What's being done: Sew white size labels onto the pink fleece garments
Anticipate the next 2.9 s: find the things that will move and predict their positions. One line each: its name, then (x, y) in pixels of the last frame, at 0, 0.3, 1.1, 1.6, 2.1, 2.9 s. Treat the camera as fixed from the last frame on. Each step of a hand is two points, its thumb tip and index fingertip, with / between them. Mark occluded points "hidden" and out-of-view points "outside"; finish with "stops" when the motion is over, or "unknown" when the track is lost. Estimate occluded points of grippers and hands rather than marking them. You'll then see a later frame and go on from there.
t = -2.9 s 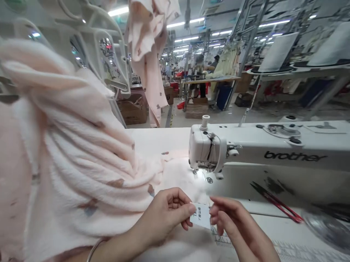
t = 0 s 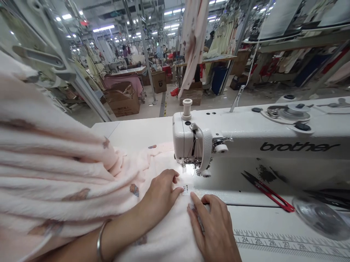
white size label: (185, 189) (185, 190) (186, 191) (187, 189) (178, 176) (180, 173)
pink fleece garment: (87, 182) (84, 183) (89, 180) (95, 180) (91, 174) (102, 170)
left hand: (181, 188)/(181, 182) (180, 216)/(190, 196) (177, 216)/(191, 195) (177, 215)/(191, 194) (171, 201)/(180, 182) (172, 195)/(183, 177)
right hand: (192, 211)/(194, 194) (191, 211)/(193, 194) (192, 210)/(194, 194) (197, 202)/(195, 188) (208, 187)/(190, 173) (202, 192)/(186, 176)

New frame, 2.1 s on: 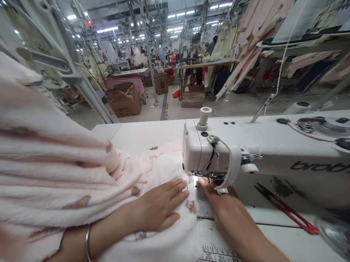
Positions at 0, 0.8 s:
pink fleece garment: (90, 186) (103, 180)
left hand: (178, 216)/(188, 194) (179, 209)/(191, 190)
right hand: (218, 201)/(197, 184) (211, 207)/(193, 188)

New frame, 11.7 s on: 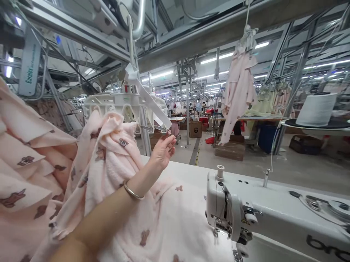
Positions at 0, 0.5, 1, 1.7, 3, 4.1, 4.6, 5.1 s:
white size label: (170, 134) (188, 182) outside (192, 241) outside outside outside (210, 247)
pink fleece garment: (123, 196) (123, 196) (123, 196) (125, 204) (139, 208) (137, 208) (139, 207) (139, 202)
left hand: (174, 136)/(171, 134) (189, 188)/(192, 194) outside (194, 232)/(195, 237) (213, 261)/outside outside outside (200, 261)/(213, 254)

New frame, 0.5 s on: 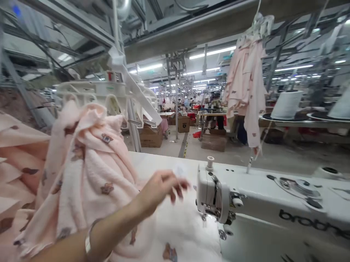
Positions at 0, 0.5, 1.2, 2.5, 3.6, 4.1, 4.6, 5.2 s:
white size label: (180, 175) outside (184, 228) (208, 251) (208, 250) (206, 253) (200, 231) (198, 227)
pink fleece garment: (101, 186) (101, 186) (114, 203) (131, 204) (129, 205) (131, 204) (131, 199) (130, 197)
left hand: (182, 180)/(185, 186) (193, 260)/outside (185, 220)/(186, 225) (203, 244)/(203, 249) outside/(209, 259) outside (191, 245)/(203, 237) (190, 239)/(204, 233)

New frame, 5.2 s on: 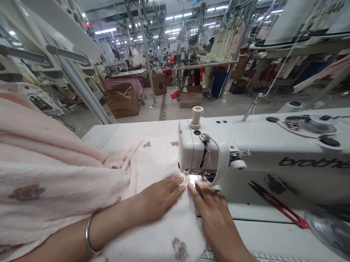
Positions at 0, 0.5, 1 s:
pink fleece garment: (93, 186) (95, 185) (101, 184)
left hand: (175, 198)/(188, 188) (177, 196)/(187, 186) (177, 189)/(187, 180)
right hand: (210, 203)/(190, 185) (213, 207)/(191, 186) (209, 212)/(192, 190)

